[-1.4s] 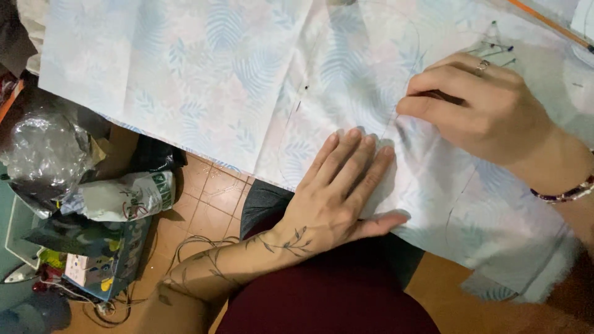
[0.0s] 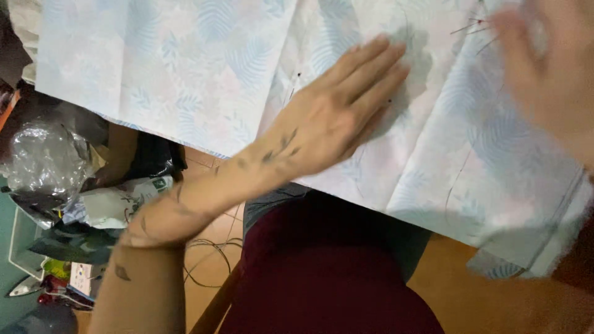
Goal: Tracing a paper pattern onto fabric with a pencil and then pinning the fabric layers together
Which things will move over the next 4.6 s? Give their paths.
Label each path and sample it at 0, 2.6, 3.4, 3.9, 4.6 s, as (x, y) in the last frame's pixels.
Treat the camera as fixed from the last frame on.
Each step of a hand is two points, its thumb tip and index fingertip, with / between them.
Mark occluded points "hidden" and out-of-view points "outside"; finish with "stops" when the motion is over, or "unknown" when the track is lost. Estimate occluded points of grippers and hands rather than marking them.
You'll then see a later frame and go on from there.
blue-headed sewing pin: hidden (536, 61) (482, 115) (486, 121) (484, 124)
left hand: (393, 108)/(408, 65) (484, 181)/(496, 94) (478, 193)/(487, 153) (478, 190)/(492, 148) (467, 204)/(488, 149)
right hand: (507, 13)/(521, 14) (560, 61)/(556, 66) (501, 83)/(490, 99) (501, 85)/(482, 105) (520, 57)/(513, 57)

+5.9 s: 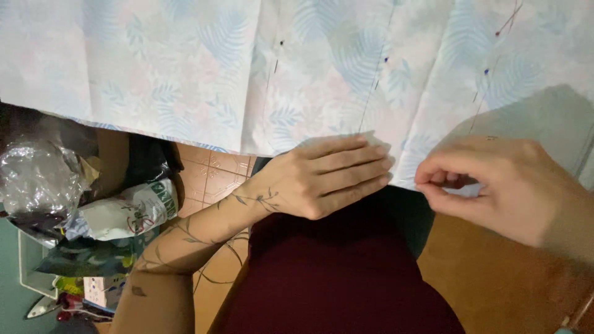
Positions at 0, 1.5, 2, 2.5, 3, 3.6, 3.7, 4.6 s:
light-blue-headed sewing pin: (415, 185) hidden (399, 174) stops
green-headed sewing pin: hidden hidden hidden hidden hidden (369, 157) (336, 158) (339, 163)
left hand: (375, 186)/(392, 177) (379, 194)/(376, 187) (374, 146)/(356, 96) (440, 131)/(426, 44) (372, 155)/(383, 63) (280, 124)/(309, 111) (284, 133)/(303, 124) (279, 140)/(289, 136)
right hand: (428, 194)/(423, 194) (443, 167)/(448, 173) unknown

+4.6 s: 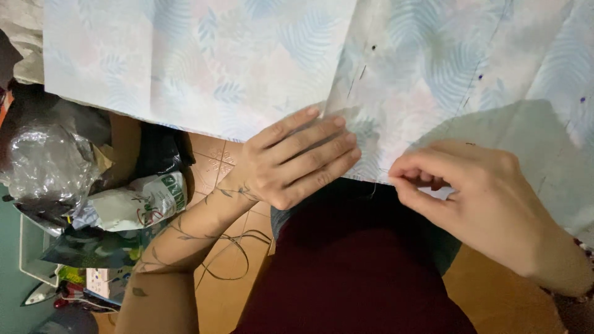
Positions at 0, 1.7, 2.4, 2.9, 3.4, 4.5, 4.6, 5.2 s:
pastel leaf-print fabric: (334, 79) (353, 66) (353, 66) (353, 66) (351, 66) (355, 69) (362, 72) (362, 72)
green-headed sewing pin: (390, 177) (375, 173) stops
left hand: (348, 155)/(360, 152) (470, 83)/(483, 6) (482, 94)/outside (488, 90)/outside (483, 96)/outside (476, 78)/outside (476, 82)/outside (490, 118)/(531, 3)
right hand: (397, 180)/(396, 181) (569, 13)/(581, 7) outside outside outside outside outside outside

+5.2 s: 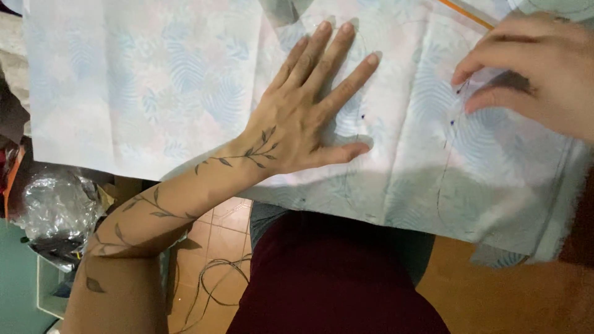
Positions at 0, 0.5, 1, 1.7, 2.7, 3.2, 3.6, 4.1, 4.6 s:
pastel leaf-print fabric: (302, 107) (302, 107) (302, 107) (302, 107) (307, 110) (301, 111) (308, 110) (304, 114) (317, 103)
red-headed sewing pin: (459, 89) (474, 59) (456, 58) (456, 31) (446, 34) (431, 46) (442, 37) (427, 53) (431, 65)
left hand: (368, 148)/(374, 60) (373, 155)/(381, 84) (440, 138)/(446, 59) (438, 143)/(441, 54) (428, 116)/(401, 42) (430, 129)/(414, 51) (432, 129)/(407, 46) (431, 136)/(413, 51) (440, 168)/(466, 65)
right hand: (467, 97)/(464, 82) (467, 70)/(472, 56) (460, 56)/(457, 55) (463, 45)/(457, 42) (455, 44)/(452, 44) (438, 45)/(436, 45) (446, 34)/(444, 33) (425, 45)/(447, 34) (523, 14)/(520, 27)

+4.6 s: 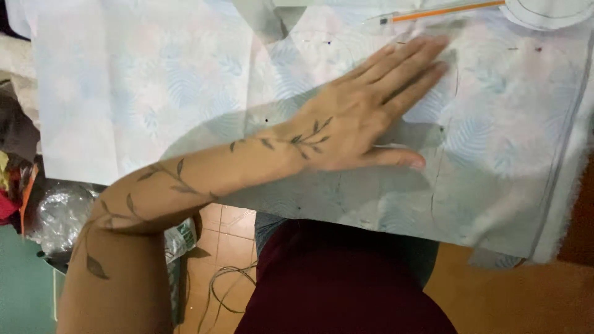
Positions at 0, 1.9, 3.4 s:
pastel leaf-print fabric: (306, 116) (306, 116) (326, 83)
right hand: (508, 11)/(507, 23) (428, 95)/(427, 60) (430, 103)/(425, 66)

